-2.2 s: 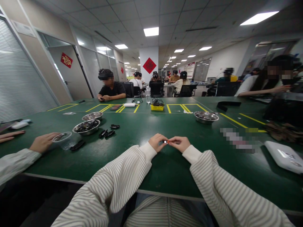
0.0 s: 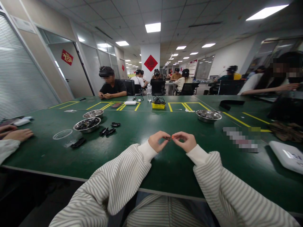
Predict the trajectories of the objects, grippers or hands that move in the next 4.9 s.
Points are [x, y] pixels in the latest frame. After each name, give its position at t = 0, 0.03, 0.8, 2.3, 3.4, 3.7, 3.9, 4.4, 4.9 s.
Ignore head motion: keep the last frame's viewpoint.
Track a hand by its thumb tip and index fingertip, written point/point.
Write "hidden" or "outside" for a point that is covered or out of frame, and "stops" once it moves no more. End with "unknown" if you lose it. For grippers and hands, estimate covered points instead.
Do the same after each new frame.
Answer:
small dark part with shiny metal end: [168, 138] [168, 138] [166, 139] hidden [136, 127] [142, 130] [147, 133] [165, 142] [166, 140]
small black part with orange tip: [174, 137] [174, 137] [171, 139] hidden [175, 147] [175, 147] [175, 146] [174, 143] [172, 141]
left hand: [168, 141]/[171, 138] [168, 141]/[170, 138] [167, 141]/[169, 138] [141, 128]/[141, 128] [153, 132]/[154, 128] [140, 128]/[141, 129] [150, 134]/[149, 131] [165, 144]/[167, 142] [167, 143]/[168, 140]
right hand: [173, 140]/[172, 137] [173, 140]/[172, 137] [172, 142]/[170, 140] [170, 143]/[169, 144] [174, 144]/[172, 142] [174, 149]/[172, 147] [173, 147]/[172, 146] [172, 145]/[170, 143] [171, 143]/[171, 142]

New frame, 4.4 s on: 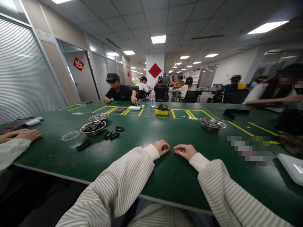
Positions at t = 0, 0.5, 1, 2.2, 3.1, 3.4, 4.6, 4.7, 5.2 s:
small dark part with shiny metal end: [168, 149] [169, 147] [170, 146] [170, 147] hidden hidden [141, 132] [143, 133] [154, 139]
left hand: [168, 151]/[170, 149] [170, 149]/[171, 147] [171, 149]/[172, 147] [172, 150]/[173, 146] [143, 133]/[145, 132] [144, 133]/[145, 133] [160, 142]/[161, 138] [148, 136]/[149, 130] [156, 142]/[157, 139]

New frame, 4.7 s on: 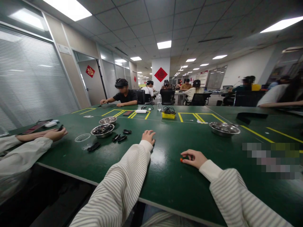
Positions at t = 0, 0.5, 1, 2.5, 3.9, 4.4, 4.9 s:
small dark part with shiny metal end: [150, 137] [161, 144] [172, 152] [178, 154] hidden hidden hidden
left hand: [155, 140]/[156, 134] [163, 147]/[163, 143] [174, 156]/[174, 152] [180, 156]/[181, 153] [147, 137]/[147, 136] stops
right hand: [183, 161]/[181, 156] [182, 162]/[180, 157] [181, 158]/[179, 157] [182, 155]/[181, 154] stops

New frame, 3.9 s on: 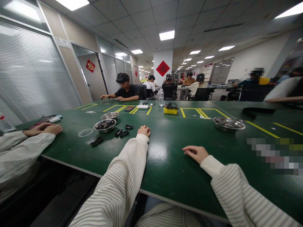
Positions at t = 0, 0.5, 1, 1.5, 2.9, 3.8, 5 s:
left hand: [150, 132]/[149, 131] [149, 132]/[150, 131] [150, 132]/[150, 132] [150, 131]/[152, 129] [163, 136]/[164, 132] [179, 153]/[180, 149] [181, 150]/[182, 148]

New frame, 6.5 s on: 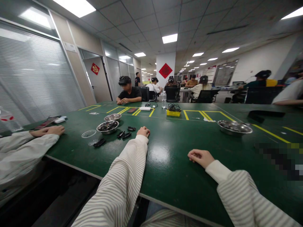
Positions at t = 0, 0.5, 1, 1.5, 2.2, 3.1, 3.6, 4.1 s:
small dark part with shiny metal end: [151, 134] [147, 133] [147, 133] [159, 139] [184, 152] [184, 152] hidden hidden
left hand: [149, 134]/[149, 133] [179, 152]/[179, 150] [161, 139]/[163, 135] [157, 138]/[157, 136] [183, 156]/[185, 152] [186, 156]/[188, 153] [151, 133]/[153, 132] [153, 133]/[153, 132]

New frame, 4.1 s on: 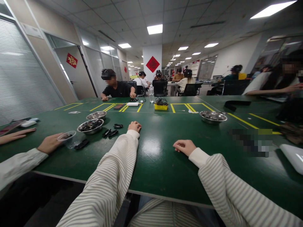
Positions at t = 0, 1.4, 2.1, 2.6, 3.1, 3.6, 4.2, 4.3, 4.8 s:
small dark part with shiny metal end: hidden hidden [169, 143] [169, 142] [169, 142] [170, 142] [167, 141] [159, 136] hidden
small black part with orange tip: hidden [179, 149] [175, 143] [174, 143] [174, 142] [175, 143] hidden hidden hidden
left hand: [141, 128]/[141, 127] [141, 130]/[142, 129] [171, 146]/[172, 142] [171, 145]/[171, 142] [171, 145]/[172, 142] [171, 145]/[172, 142] [167, 142]/[169, 140] [159, 137]/[161, 135] [139, 129]/[140, 126]
right hand: [174, 146]/[174, 148] [176, 153]/[174, 151] [173, 148]/[173, 144] [174, 144]/[171, 142] [173, 144]/[173, 143] [173, 145]/[172, 144] [172, 145]/[173, 146] [172, 146]/[173, 147] [172, 148]/[172, 149]

